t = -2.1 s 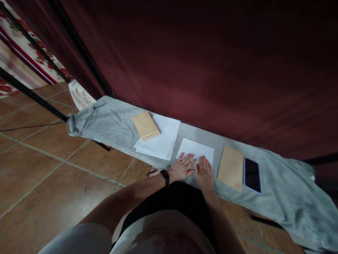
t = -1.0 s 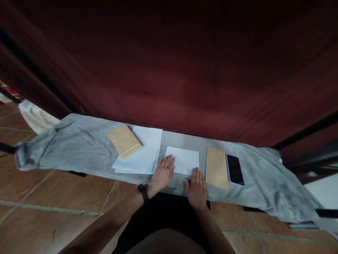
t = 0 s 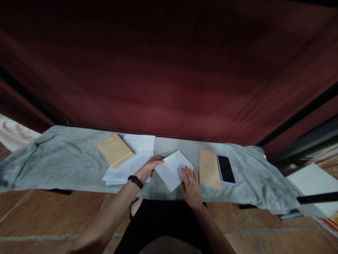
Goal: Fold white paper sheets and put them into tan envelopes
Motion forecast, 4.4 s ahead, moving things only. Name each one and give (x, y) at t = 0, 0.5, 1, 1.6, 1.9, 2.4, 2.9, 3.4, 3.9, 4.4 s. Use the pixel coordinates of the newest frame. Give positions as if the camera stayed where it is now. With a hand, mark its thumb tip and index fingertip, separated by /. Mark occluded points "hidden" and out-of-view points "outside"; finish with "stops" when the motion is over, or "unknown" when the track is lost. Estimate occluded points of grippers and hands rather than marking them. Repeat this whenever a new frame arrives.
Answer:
folded white paper sheet: (174, 170) (182, 160) (177, 167) stops
left hand: (164, 162)/(164, 164) (164, 163)/(165, 158) (170, 168)/(169, 168) (182, 174)/(183, 167) (180, 168)/(178, 158) (185, 160)/(185, 152) (173, 167)/(173, 158) (173, 191)/(174, 176) (172, 198)/(175, 182) (169, 201)/(169, 181)
right hand: (186, 184)/(183, 169) (189, 169)/(185, 167) (188, 164)/(191, 156) (182, 180)/(181, 170) (181, 180)/(182, 170) (182, 181)/(182, 171) (184, 181)/(182, 171) (183, 182)/(185, 171) (176, 190)/(179, 177) (184, 193)/(189, 179)

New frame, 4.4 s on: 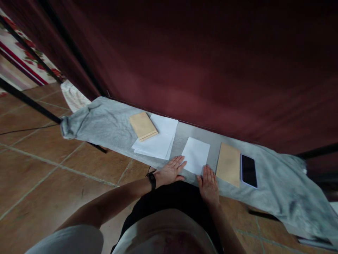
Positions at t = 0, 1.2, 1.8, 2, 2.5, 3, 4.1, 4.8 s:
folded white paper sheet: (194, 155) (194, 154) (195, 157) (195, 157) (202, 147) (194, 155) stops
left hand: (183, 180)/(186, 163) (176, 165)/(186, 163) (180, 168)/(186, 166) (180, 164)/(185, 157) (186, 152)/(186, 146) (180, 155)/(183, 145) (190, 157)/(187, 147) (189, 157)/(186, 147)
right hand: (198, 178)/(205, 167) (207, 174)/(203, 164) (208, 177)/(201, 164) (208, 176)/(200, 164) (213, 161)/(212, 164) (207, 171)/(199, 173) (197, 157)/(204, 150) (197, 157)/(204, 151)

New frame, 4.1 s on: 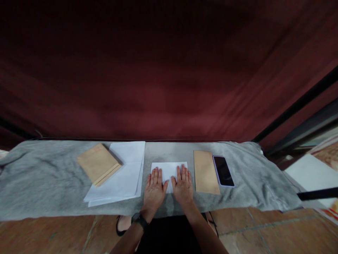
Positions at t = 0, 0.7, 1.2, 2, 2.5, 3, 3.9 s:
folded white paper sheet: (170, 176) (170, 176) (170, 176) (168, 177) (167, 167) (168, 174) (168, 174)
left hand: (166, 182)/(160, 170) (164, 182)/(160, 171) (161, 183)/(162, 171) (154, 173)/(152, 164) (154, 168)/(155, 170) (166, 194)/(170, 193) (152, 189)/(162, 181)
right hand: (174, 178)/(179, 167) (174, 178)/(180, 168) (171, 176)/(174, 166) (183, 172)/(185, 164) (182, 171)/(185, 158) (188, 170)/(185, 162) (188, 184)/(178, 175)

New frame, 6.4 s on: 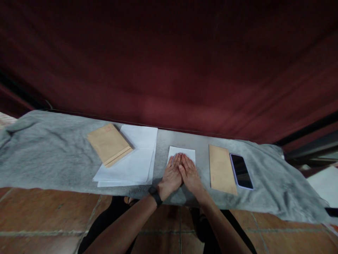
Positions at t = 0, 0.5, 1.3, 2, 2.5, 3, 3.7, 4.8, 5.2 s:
left hand: (181, 171)/(185, 158) (175, 164)/(172, 152) (180, 163)/(184, 152) (169, 158)/(167, 149) (177, 153)/(176, 149) unknown
right hand: (180, 167)/(181, 156) (187, 169)/(191, 158) (182, 160)/(182, 152) (188, 166)/(192, 155) (186, 164)/(183, 155) (195, 163)/(196, 159) (184, 169)/(184, 159) (184, 164)/(182, 155) (186, 162)/(189, 153)

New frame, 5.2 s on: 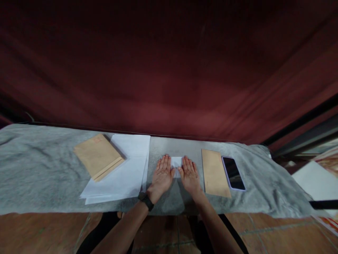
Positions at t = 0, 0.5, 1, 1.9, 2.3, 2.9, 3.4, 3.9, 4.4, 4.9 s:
folded white paper sheet: (176, 167) (176, 167) (176, 167) (175, 167) (176, 165) (173, 172) stops
left hand: (172, 170)/(170, 158) (174, 176)/(175, 163) (174, 185)/(171, 171) (179, 183)/(178, 168) (173, 167)/(176, 161) (164, 167)/(165, 157) (181, 184)/(176, 168) (175, 187)/(172, 172) (165, 185)/(171, 179) (166, 164)/(164, 166)
right hand: (180, 169)/(183, 159) (185, 173)/(186, 162) (185, 183)/(188, 171) (189, 167)/(187, 168) (181, 178)/(177, 175) (178, 174)/(179, 163) (180, 178)/(179, 167) (186, 181)/(189, 168) (186, 186)/(184, 172) (189, 169)/(189, 173)

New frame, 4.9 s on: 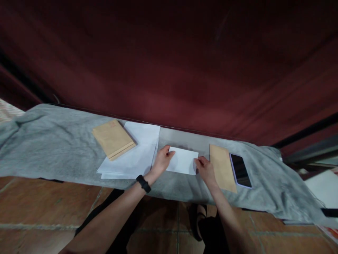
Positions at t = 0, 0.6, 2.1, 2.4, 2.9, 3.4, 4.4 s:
left hand: (174, 152)/(172, 154) (184, 174)/(186, 162) (179, 168)/(179, 157) (174, 166)/(173, 153) (172, 157)/(176, 154) (175, 164)/(182, 166) (175, 168)/(172, 156)
right hand: (196, 159)/(196, 164) (185, 168)/(184, 157) (185, 169)/(186, 157) (189, 168)/(191, 158) (192, 166)/(193, 155) (204, 164)/(196, 158) (187, 168)/(192, 157)

